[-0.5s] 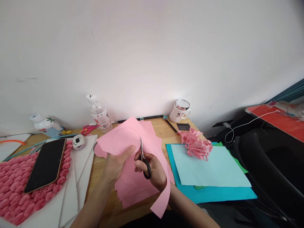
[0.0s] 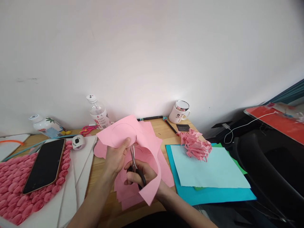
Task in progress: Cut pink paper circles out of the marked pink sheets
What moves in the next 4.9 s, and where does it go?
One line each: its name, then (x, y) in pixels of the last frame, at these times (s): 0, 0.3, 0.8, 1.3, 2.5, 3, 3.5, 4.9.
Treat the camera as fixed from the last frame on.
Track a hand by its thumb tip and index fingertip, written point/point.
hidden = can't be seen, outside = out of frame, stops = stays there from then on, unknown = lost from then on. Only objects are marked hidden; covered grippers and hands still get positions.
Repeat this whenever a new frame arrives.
black-handled scissors: (135, 167) (193, 189) (135, 158) (135, 157) (138, 156) stops
pink sheet marked with circles: (131, 137) (131, 136) (129, 135) (130, 135) (136, 137) stops
right hand: (125, 176)/(127, 169) (218, 214)/(182, 206) (135, 162)/(130, 166) (130, 160)/(127, 161) (131, 162)/(133, 162) (132, 162)/(134, 163) (132, 162)/(136, 165) (129, 165)/(133, 160)

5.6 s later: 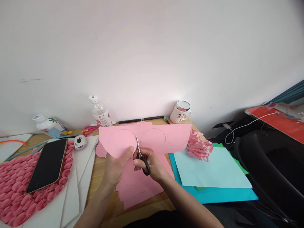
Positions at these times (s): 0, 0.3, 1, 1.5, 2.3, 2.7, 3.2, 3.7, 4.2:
pink sheet marked with circles: (141, 138) (141, 139) (142, 141) (143, 141) (144, 141) (144, 141) (142, 142) (133, 141) (134, 141)
left hand: (133, 146)/(130, 143) (132, 147)/(129, 142) (135, 148)/(131, 142) (135, 148)/(132, 142) (134, 150)/(135, 158) (133, 149)/(132, 149) (132, 146)/(130, 147) (133, 147)/(131, 142) (135, 148)/(133, 144)

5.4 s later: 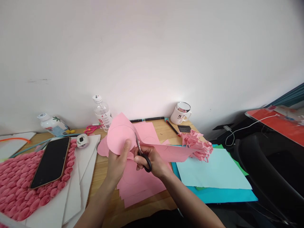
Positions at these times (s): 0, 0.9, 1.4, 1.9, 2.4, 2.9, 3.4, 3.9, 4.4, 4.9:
left hand: (131, 141)/(131, 143) (136, 145)/(132, 142) (137, 145)/(134, 144) (133, 143)/(130, 143) (132, 142)/(130, 140) (135, 144)/(132, 140) (135, 144)/(133, 143) (133, 144)/(132, 146) (131, 142)/(129, 140) (135, 145)/(133, 143)
right hand: (132, 158)/(138, 161) (133, 162)/(138, 156) (134, 159)/(138, 158) (134, 158)/(138, 159) (130, 162)/(134, 159) (131, 166)/(138, 158) (131, 163)/(136, 158) (132, 160)/(138, 159) (131, 163)/(138, 162) (132, 164)/(139, 160)

